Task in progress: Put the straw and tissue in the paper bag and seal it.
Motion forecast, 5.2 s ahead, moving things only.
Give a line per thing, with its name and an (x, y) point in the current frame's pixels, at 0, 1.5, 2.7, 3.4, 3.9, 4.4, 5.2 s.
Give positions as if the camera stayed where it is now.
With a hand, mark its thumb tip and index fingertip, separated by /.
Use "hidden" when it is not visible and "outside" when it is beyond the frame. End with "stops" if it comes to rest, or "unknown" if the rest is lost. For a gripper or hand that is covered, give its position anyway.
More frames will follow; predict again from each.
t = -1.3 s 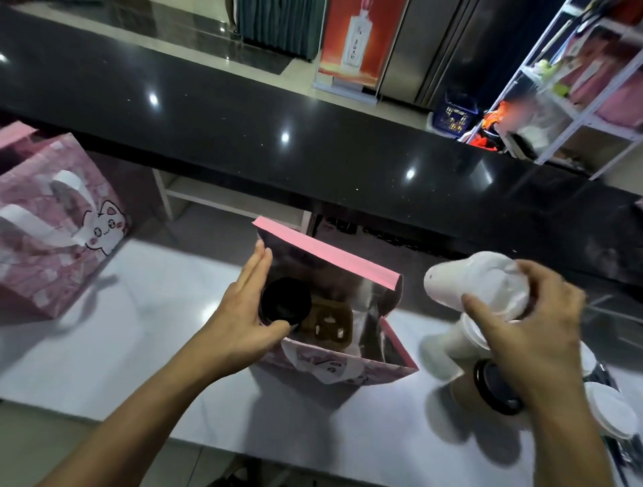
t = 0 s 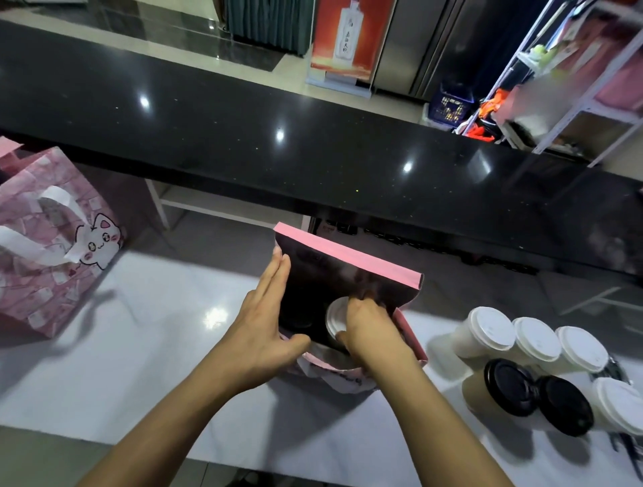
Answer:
pink paper bag with cat print: (347, 311) (347, 311) (347, 311) (347, 311) (347, 311) (344, 322) (301, 305)
white cup with white lid: (342, 319) (387, 312) stops
wrapped black straw: hidden hidden hidden outside (574, 311) (362, 308) hidden
left hand: (301, 334)/(292, 248) outside/(563, 469) outside/(640, 403) outside (526, 358)/(514, 323) (313, 305)/(305, 281) (411, 336)/(415, 299)
right hand: (353, 324)/(355, 303) outside/(623, 486) outside outside (596, 340)/(601, 330) (402, 310)/(375, 304) (454, 317)/(446, 294)

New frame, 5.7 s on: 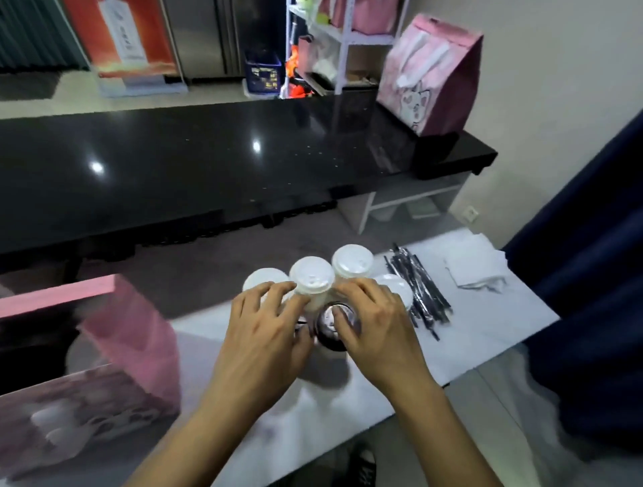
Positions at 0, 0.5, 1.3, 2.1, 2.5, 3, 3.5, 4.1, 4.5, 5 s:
pink paper bag with cat print: (80, 377) (80, 377) (80, 377) (80, 377) (80, 377) (80, 377) (80, 377) (80, 377) (116, 371) (123, 356)
white tissue: (475, 261) (475, 261) (472, 259) (497, 222) (469, 259) (483, 247) (410, 214) (180, 253) outside outside
left hand: (300, 331)/(301, 306) (434, 290)/(430, 277) (449, 278)/(442, 269) (449, 281)/(441, 272) (447, 282)/(440, 271) (450, 280)/(442, 270) (389, 292)/(380, 273) (122, 373)/(123, 342) outside outside
right hand: (339, 310)/(336, 290) (466, 279)/(465, 270) (474, 280)/(465, 264) (521, 226)/(511, 221) (483, 277)/(478, 271) (507, 249)/(499, 231) (436, 225)/(425, 204) (210, 264)/(186, 252) outside outside/(0, 387)

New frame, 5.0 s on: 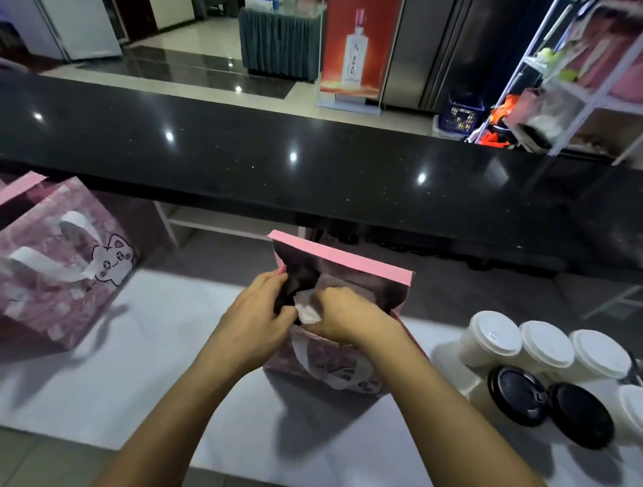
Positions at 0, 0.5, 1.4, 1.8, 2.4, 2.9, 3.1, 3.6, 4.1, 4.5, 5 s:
pink paper bag with cat print: (337, 321) (337, 324) (336, 331) (335, 339) (319, 344) (316, 343) (325, 313) (467, 160) (553, 185) outside outside
white tissue: (316, 301) (336, 301) hidden hidden hidden hidden hidden hidden hidden hidden hidden
left hand: (287, 301)/(295, 272) (264, 320)/(274, 293) (290, 295)/(296, 282) (316, 300)/(318, 284) (283, 302)/(282, 296) (253, 296)/(256, 290) (265, 244)/(270, 230) (459, 250)/(464, 194) (501, 243)/(540, 185) (641, 238)/outside outside
right hand: (300, 321)/(314, 309) (390, 358)/(397, 328) (395, 313)/(398, 288) (335, 302)/(339, 291) (379, 314)/(385, 315) (385, 314)/(389, 318) (409, 284)/(414, 286) (583, 154)/(585, 171) (608, 222)/(614, 210) outside outside

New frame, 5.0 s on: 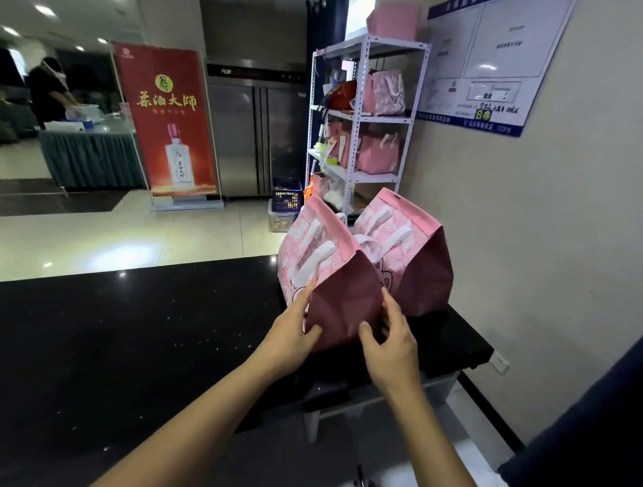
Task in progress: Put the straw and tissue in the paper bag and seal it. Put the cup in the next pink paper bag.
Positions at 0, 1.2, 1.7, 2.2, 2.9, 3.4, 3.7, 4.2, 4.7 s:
left hand: (318, 326)/(322, 275) outside unknown
right hand: (364, 325)/(384, 290) outside unknown

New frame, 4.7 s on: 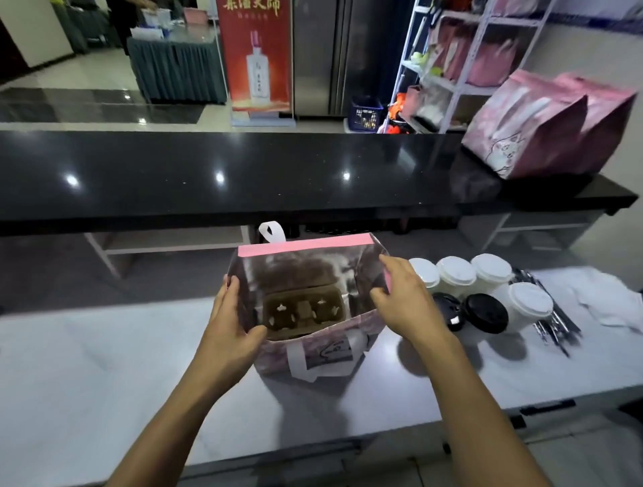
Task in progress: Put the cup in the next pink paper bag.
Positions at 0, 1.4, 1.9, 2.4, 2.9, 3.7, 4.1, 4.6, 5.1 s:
pink paper bag with cat print: (309, 306) (340, 299) (342, 292) (347, 289) (353, 289) (367, 295) (364, 291) (375, 280) (373, 281)
brown cup with black lid: (446, 313) (471, 256) (312, 292) (312, 305) (336, 306) stops
white cup with white lid: (423, 273) (423, 273) (423, 273) (423, 273) (423, 273) (475, 193) (393, 259) (382, 283) (379, 292)
left hand: (262, 325)/(242, 270) (312, 282)/(273, 239) (310, 299)/(275, 240) (311, 291)/(277, 235) (325, 288)/(295, 229) (349, 290)/(316, 232) (350, 289)/(316, 231) (351, 293)/(320, 232) (350, 294)/(321, 234)
right hand: (377, 289)/(379, 256) (449, 273)/(481, 229) (313, 302)/(316, 265) (318, 313)/(315, 283) (391, 221)/(391, 232) (468, 215)/(478, 170) (387, 271)/(392, 239) (393, 288)/(388, 264) (392, 286)/(385, 281)

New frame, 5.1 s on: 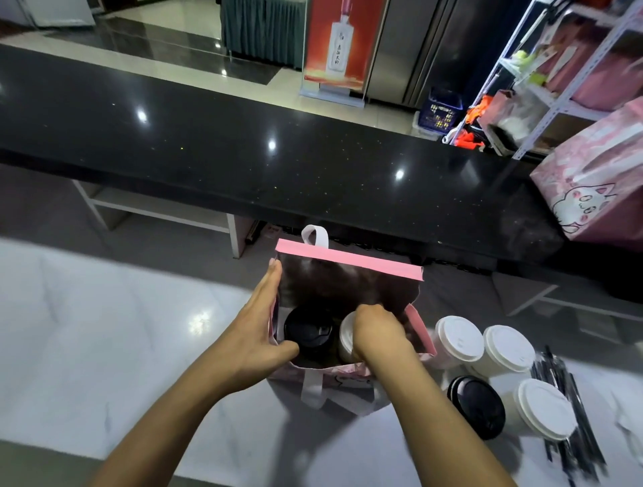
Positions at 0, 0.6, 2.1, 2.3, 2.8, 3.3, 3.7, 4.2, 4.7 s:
white cup with white lid: (351, 335) (365, 320) (365, 320) (365, 320) (365, 320) (365, 320) (365, 320) (365, 320) hidden
wrapped black straw: hidden hidden hidden hidden hidden (565, 392) (601, 356) (531, 228) (330, 329)
left hand: (294, 341)/(282, 257) (316, 312)/(324, 290) (568, 450)/(555, 425) (569, 442)/(557, 418) (534, 434)/(535, 412) (533, 423)/(525, 402) (530, 404)/(528, 381) (351, 315)/(356, 290) (309, 337)/(291, 275)
right hand: (367, 336)/(364, 325) (365, 317)/(361, 295) (571, 420)/(566, 421) (578, 413)/(575, 416) (561, 409)/(555, 408) (561, 413)/(559, 412) (610, 380)/(605, 371) (475, 260)/(491, 250) (365, 335)/(353, 334)

